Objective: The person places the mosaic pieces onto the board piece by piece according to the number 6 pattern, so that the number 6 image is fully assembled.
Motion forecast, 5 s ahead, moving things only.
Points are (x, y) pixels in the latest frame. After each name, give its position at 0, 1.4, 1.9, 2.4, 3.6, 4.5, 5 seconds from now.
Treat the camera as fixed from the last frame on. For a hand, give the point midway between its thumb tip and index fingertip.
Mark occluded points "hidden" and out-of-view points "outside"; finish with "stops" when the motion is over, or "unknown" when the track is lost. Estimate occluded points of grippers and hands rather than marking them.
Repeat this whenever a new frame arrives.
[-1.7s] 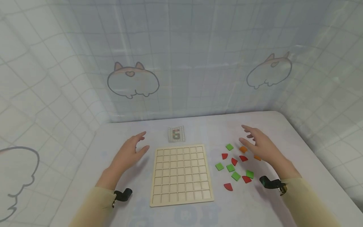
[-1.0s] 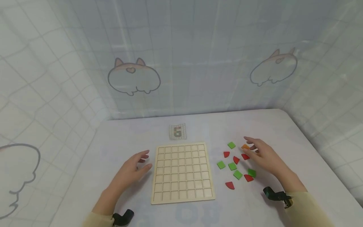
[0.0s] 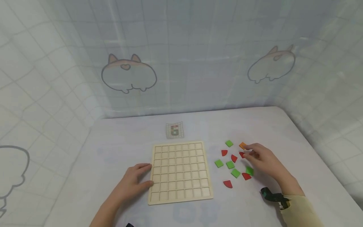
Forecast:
red quarter-circle mosaic piece: (242, 154) (242, 154) (243, 155) (243, 155) (217, 145) (189, 150) (185, 154)
right hand: (240, 154) (237, 159) (238, 160) (239, 160) (212, 149) (182, 153) (179, 157)

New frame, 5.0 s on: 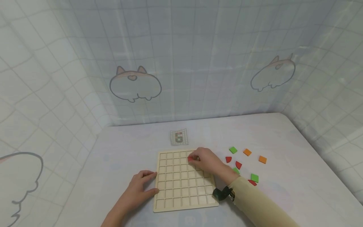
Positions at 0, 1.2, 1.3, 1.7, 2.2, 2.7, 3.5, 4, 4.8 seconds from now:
orange square mosaic piece: (247, 152) (247, 152) (247, 152) (247, 152) (247, 152) (247, 152) (247, 152) (247, 152) (237, 150)
right hand: (184, 163) (184, 163) (184, 163) (191, 157) (206, 152) (223, 153) (244, 153) (244, 155) (233, 152)

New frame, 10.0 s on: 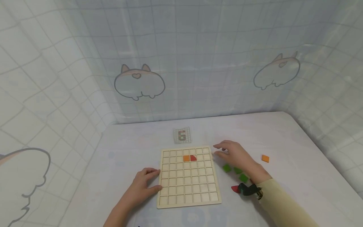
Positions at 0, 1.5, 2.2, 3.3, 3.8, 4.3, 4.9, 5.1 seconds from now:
red quarter-circle mosaic piece: hidden (231, 157) (231, 156) (229, 154) (226, 152) (218, 150) (211, 151) (208, 150)
right hand: (210, 152) (224, 160) (226, 159) (222, 158) (220, 155) (213, 151) (206, 152) (204, 151)

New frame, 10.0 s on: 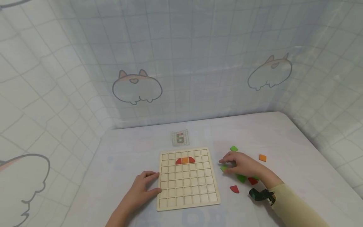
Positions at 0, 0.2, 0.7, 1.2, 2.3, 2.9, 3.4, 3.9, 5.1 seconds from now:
green square mosaic piece: (224, 168) (224, 168) (225, 169) (223, 167) (207, 160) (191, 161) (181, 165) (178, 167) (178, 168)
right hand: (217, 169) (218, 171) (219, 172) (219, 171) (202, 163) (185, 164) (175, 169) stops

